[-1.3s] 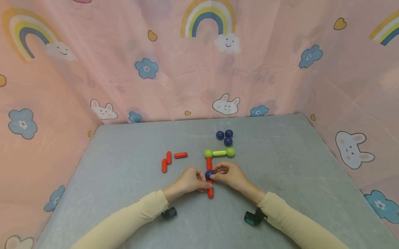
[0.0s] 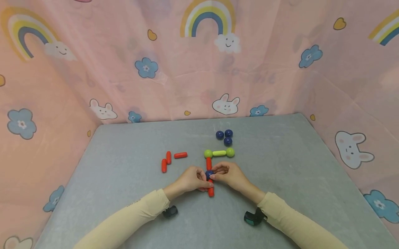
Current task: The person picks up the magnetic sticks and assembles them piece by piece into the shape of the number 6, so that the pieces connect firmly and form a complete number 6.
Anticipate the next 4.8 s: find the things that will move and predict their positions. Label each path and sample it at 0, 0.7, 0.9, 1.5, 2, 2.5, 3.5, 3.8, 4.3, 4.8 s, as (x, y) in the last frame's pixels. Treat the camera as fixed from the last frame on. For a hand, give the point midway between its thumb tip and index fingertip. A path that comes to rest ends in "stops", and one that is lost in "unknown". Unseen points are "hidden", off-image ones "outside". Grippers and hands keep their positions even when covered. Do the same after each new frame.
right hand: (217, 173) (217, 173) (217, 173) (217, 173) (220, 170) (236, 143) (234, 130) stops

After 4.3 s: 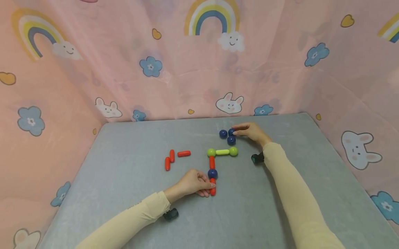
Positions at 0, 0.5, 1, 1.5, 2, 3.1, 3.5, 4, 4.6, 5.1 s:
blue magnetic ball: (232, 132) (234, 131) (250, 138) (243, 162) (230, 180) (216, 199) stops
right hand: (238, 130) (240, 129) (255, 135) (249, 158) (236, 178) (222, 197) stops

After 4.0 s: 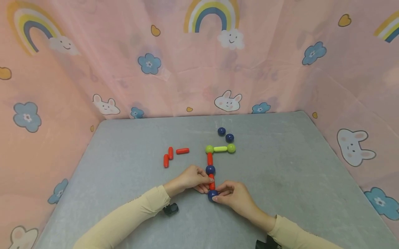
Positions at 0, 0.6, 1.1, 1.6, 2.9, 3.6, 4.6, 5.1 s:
left hand: (218, 183) (217, 183) (217, 182) (217, 182) (215, 183) (210, 180) (186, 147) (193, 150)

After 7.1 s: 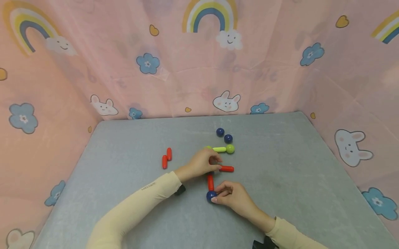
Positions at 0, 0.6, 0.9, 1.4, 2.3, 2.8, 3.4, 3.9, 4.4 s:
red magnetic stick: (211, 183) (211, 183) (211, 183) (211, 183) (211, 183) (210, 183) (210, 180) (209, 176) (209, 174)
blue magnetic ball: (211, 196) (212, 197) (211, 197) (212, 196) (212, 197) (212, 197) (211, 193) (210, 189) (210, 186)
red magnetic stick: (226, 169) (226, 169) (226, 169) (226, 169) (226, 169) (225, 168) (224, 168) (222, 165) (220, 162)
left hand: (227, 164) (195, 162) (197, 178) (213, 195) (216, 197) (216, 196) (215, 193) (214, 189) (215, 187)
right hand: (219, 194) (218, 195) (218, 195) (219, 194) (233, 166) (233, 168) (231, 167) (230, 165) (228, 162)

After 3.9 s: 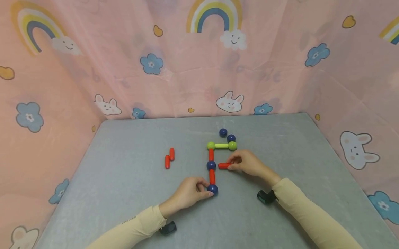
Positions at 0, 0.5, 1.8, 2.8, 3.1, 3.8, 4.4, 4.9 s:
red magnetic stick: (172, 154) (172, 154) (172, 154) (172, 154) (172, 154) (172, 154) (175, 149) (202, 147)
right hand: (232, 165) (230, 162) (230, 161) (190, 142) (180, 145) (180, 153) (184, 149) (210, 149)

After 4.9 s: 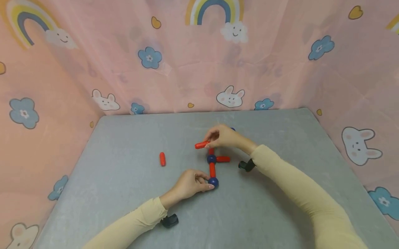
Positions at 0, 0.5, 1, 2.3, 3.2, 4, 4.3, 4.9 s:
red magnetic stick: (202, 145) (230, 168) (228, 181) stops
left hand: (217, 183) (218, 183) (218, 183) (218, 184) (218, 184) (217, 184) (216, 175) (227, 159)
right hand: (211, 145) (237, 168) (235, 182) (233, 184) (234, 183) (242, 142) (240, 132) (231, 124)

